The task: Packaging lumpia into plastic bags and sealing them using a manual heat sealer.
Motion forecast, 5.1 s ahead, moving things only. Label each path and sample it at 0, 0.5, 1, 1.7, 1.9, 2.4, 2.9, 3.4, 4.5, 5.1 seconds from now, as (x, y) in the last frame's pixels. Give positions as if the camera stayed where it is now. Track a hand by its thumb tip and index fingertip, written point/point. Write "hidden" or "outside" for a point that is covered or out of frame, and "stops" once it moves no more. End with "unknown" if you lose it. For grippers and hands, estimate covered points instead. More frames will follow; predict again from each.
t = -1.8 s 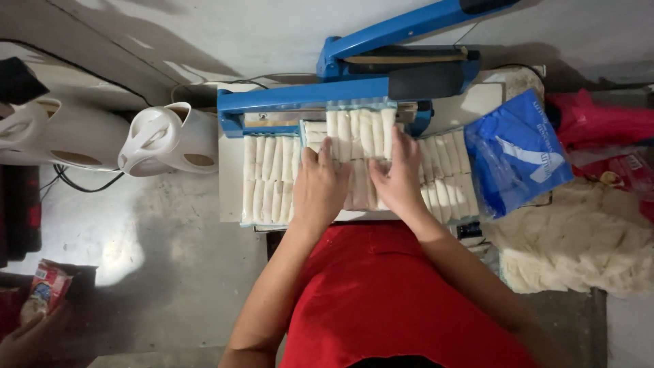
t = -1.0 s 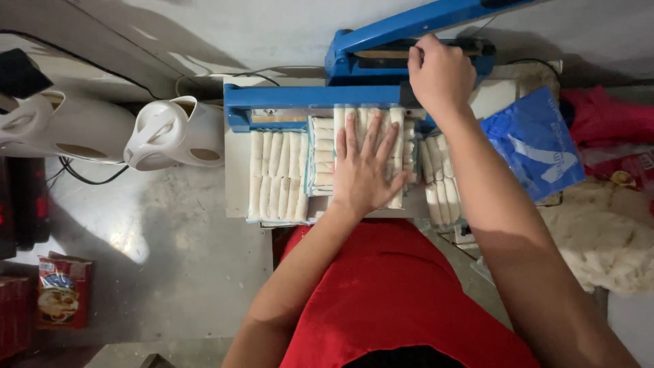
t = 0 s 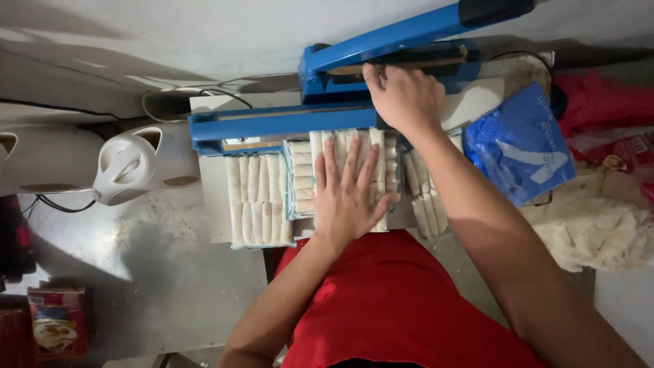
blue heat sealer arm with black grip: (305, 122) (306, 120) (306, 121) (305, 123) (304, 124) (307, 129) (314, 145) (321, 149) stops
clear bag of lumpia: (349, 181) (350, 178) (350, 181) (349, 185) (349, 187) (348, 198) (350, 207) (355, 235) (254, 226) (257, 233)
clear bag of lumpia: (427, 194) (427, 194) (427, 194) (427, 194) (427, 194) (427, 194) (427, 194) (427, 194) (441, 191) (449, 188)
left hand: (396, 196)/(375, 145) (390, 195)/(375, 145) (392, 196)/(376, 145) (392, 198)/(375, 147) (397, 206)/(376, 151) (358, 222)/(375, 188) (355, 229)/(374, 191) (370, 236)/(379, 220) (250, 205)/(223, 187) (253, 211)/(208, 192)
right hand: (372, 66)/(385, 98) (374, 67)/(385, 96) (381, 71)/(385, 91) (379, 76)/(384, 91) (380, 77)/(384, 91) (382, 79)/(387, 91) (420, 106)/(420, 92) (412, 164)/(402, 163) (441, 219)/(465, 212) (452, 221)/(475, 197)

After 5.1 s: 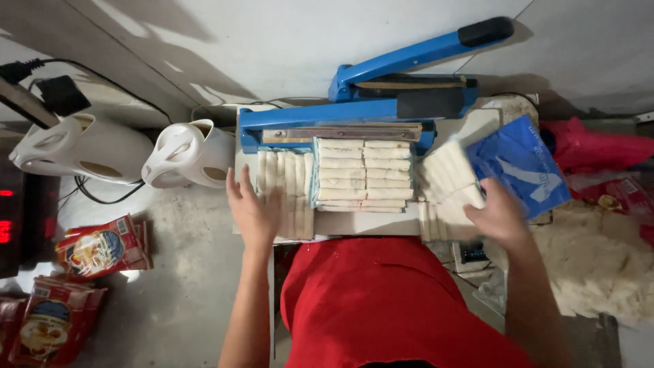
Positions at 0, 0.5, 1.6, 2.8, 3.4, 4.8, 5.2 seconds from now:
clear bag of lumpia: (452, 186) (420, 211) (377, 184) (390, 185) (383, 188) (364, 172) (365, 172)
left hand: (278, 190)/(243, 166) (402, 225)/(402, 218) (367, 195)/(363, 174) (401, 195)/(397, 146) (368, 191)/(360, 180) (399, 175)/(384, 140) (396, 172)/(393, 140)
right hand: (456, 213)/(476, 194) (430, 223)/(430, 166) (417, 188)/(404, 173) (402, 191)/(409, 170) (413, 179)/(411, 171) (397, 108)/(404, 100) (397, 83)/(398, 98)

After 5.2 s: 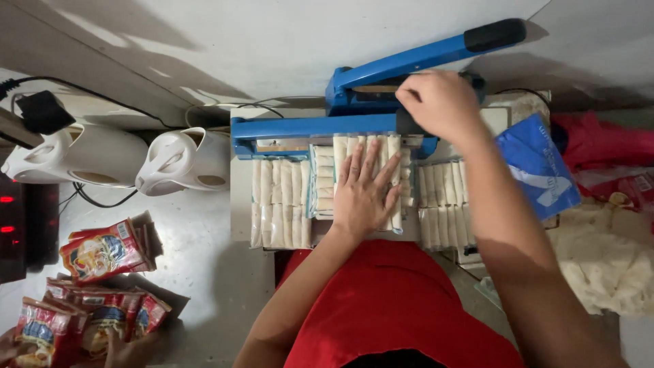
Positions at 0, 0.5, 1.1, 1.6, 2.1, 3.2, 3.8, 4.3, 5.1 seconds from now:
clear bag of lumpia: (368, 184) (367, 179) (372, 164) (371, 158) (373, 159) (373, 165) (371, 170) (371, 181) (371, 187)
left hand: (400, 186)/(398, 151) (399, 183)/(397, 150) (402, 178)/(400, 144) (403, 175)/(400, 141) (403, 175)/(400, 140) (402, 179)/(400, 143) (400, 220)/(389, 174) (372, 217)/(390, 181) (371, 214)/(391, 185)
right hand: (403, 91)/(405, 106) (397, 80)/(404, 97) (382, 78)/(400, 107) (385, 85)/(397, 104) (386, 89)/(397, 104) (392, 86)/(400, 107) (393, 86)/(397, 101) (392, 93)/(398, 101) (481, 99)/(467, 90)

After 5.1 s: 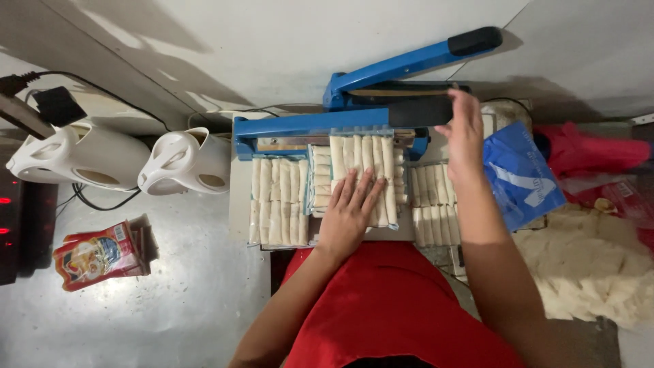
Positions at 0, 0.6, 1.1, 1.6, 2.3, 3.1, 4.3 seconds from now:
clear bag of lumpia: (364, 180) (364, 185) (383, 218) (376, 224) (273, 205) stops
clear bag of lumpia: (436, 205) (436, 205) (436, 205) (436, 205) (439, 201) (455, 209) (348, 168)
left hand: (365, 210)/(383, 180) (347, 188)/(347, 173) (341, 195)/(319, 148) (285, 173)/(294, 168) (273, 194)/(257, 189) (346, 211)/(343, 173) (329, 154)/(324, 147)
right hand: (462, 97)/(450, 92) (372, 189)/(385, 161) (404, 238)/(406, 190) (400, 244)/(398, 196) (433, 219)/(464, 209) (467, 219)/(475, 209) (370, 166)/(351, 161)

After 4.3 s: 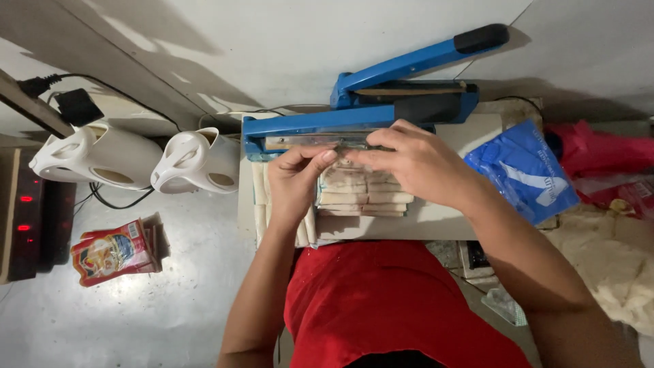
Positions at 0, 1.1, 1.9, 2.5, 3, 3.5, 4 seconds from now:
clear bag of lumpia: (353, 168) (394, 169) (379, 178) (381, 177) (371, 202) (371, 179) (369, 176)
left hand: (334, 154)/(329, 146) (394, 171)/(399, 161) (374, 185)/(367, 164) (372, 173)/(369, 161) (364, 155)/(351, 154) (409, 184)/(396, 147) (408, 185)/(395, 145)
right hand: (375, 165)/(356, 161) (414, 149)/(410, 154) (386, 188)/(392, 159) (404, 168)/(404, 156) (389, 150)/(388, 150) (386, 132)/(397, 124) (400, 117)/(414, 111)

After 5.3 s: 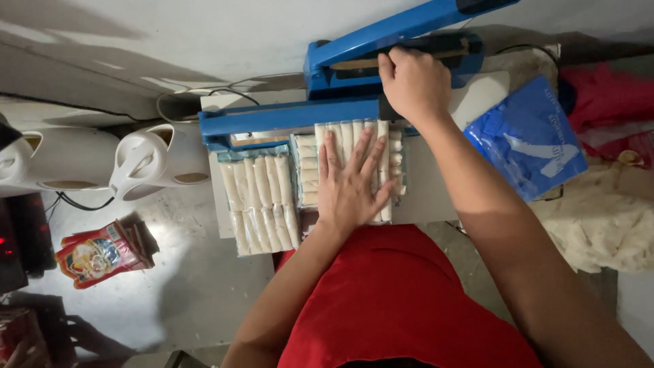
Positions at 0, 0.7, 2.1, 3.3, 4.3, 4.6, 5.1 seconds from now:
blue heat sealer arm with black grip: (313, 113) (311, 114) (310, 114) (309, 115) (325, 121) stops
clear bag of lumpia: (354, 173) (354, 168) (352, 172) (354, 174) (356, 179) (356, 178) (347, 208)
left hand: (396, 183)/(382, 136) (395, 177)/(382, 133) (396, 180)/(380, 134) (366, 219)/(380, 173) (364, 221)/(380, 183) (370, 215)/(382, 199) (317, 207)/(279, 167)
right hand: (385, 56)/(397, 77) (372, 63)/(396, 95) (384, 65)/(393, 87) (385, 70)/(390, 81) (480, 73)/(462, 73) (398, 147)/(389, 156) (357, 223)/(373, 178)

